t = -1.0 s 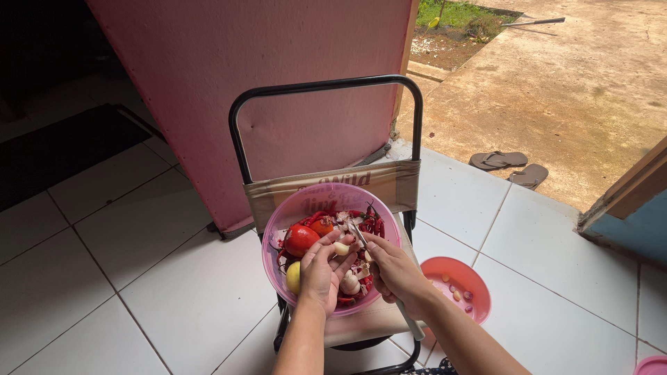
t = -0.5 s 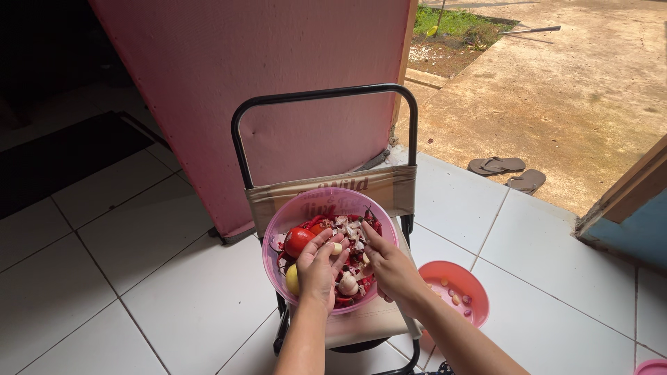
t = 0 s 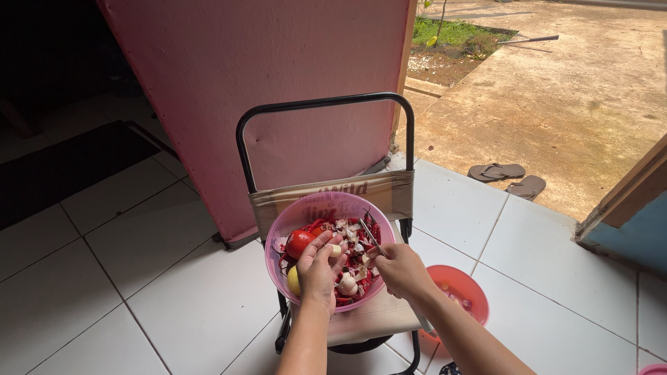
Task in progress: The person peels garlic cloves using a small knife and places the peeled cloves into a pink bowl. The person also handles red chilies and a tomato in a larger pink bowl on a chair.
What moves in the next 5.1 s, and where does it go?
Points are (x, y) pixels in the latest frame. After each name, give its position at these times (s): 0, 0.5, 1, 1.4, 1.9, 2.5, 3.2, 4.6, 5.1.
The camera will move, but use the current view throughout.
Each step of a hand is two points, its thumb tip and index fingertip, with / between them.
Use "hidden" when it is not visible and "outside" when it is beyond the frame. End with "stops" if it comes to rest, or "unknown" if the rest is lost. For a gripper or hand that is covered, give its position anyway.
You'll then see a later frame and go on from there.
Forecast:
small knife: (388, 260) (395, 259) (420, 259) (452, 253) (494, 255) (520, 265) (522, 273) (497, 284) (499, 275)
garlic clove: (335, 251) (352, 245) (392, 247) (423, 245) (462, 246) (486, 257) (490, 265) (461, 334) (461, 334)
left hand: (329, 247)/(330, 234) (348, 243)/(341, 229) (389, 245)/(380, 233) (422, 243)/(420, 238) (464, 249)/(459, 240) (480, 259)/(474, 252) (472, 261)/(470, 264) (461, 289)/(458, 274) (463, 281)/(459, 266)
right hand: (379, 257)/(369, 261) (371, 252)/(373, 236) (394, 254)/(398, 244) (427, 252)/(432, 242) (470, 254)/(475, 244) (494, 263)/(500, 257) (497, 268)/(504, 265) (483, 283)/(487, 276) (486, 276)/(489, 270)

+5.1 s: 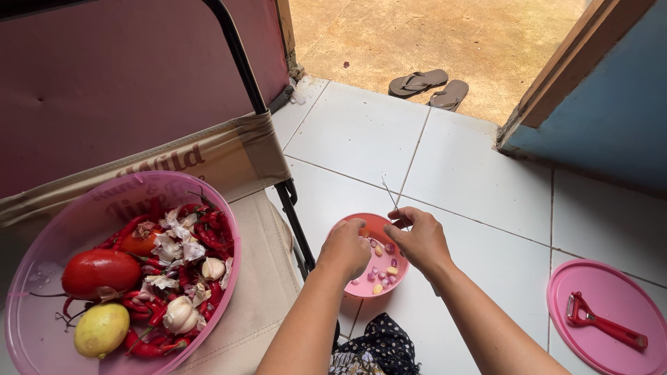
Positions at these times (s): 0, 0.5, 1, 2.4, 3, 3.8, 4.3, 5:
small knife: (403, 223) (391, 213) (367, 209) (303, 214) (252, 212) (168, 267) (206, 257) (205, 259)
garlic clove: (213, 269) (213, 269) (213, 269) hidden (207, 271) (174, 257) (154, 249) (161, 242)
left hand: (362, 241)/(358, 220) (347, 232)/(345, 216) (321, 227)/(323, 215) (217, 227)/(229, 218) (234, 270)/(216, 250) (189, 256)/(188, 253) (173, 239)/(177, 233) (158, 233)/(164, 222)
right hand: (388, 228)/(392, 217) (375, 222)/(378, 211) (349, 220)/(354, 209) (287, 224)/(290, 212) (235, 224)/(240, 214) (137, 254)/(132, 254) (172, 243)/(178, 251) (178, 239)/(174, 239)

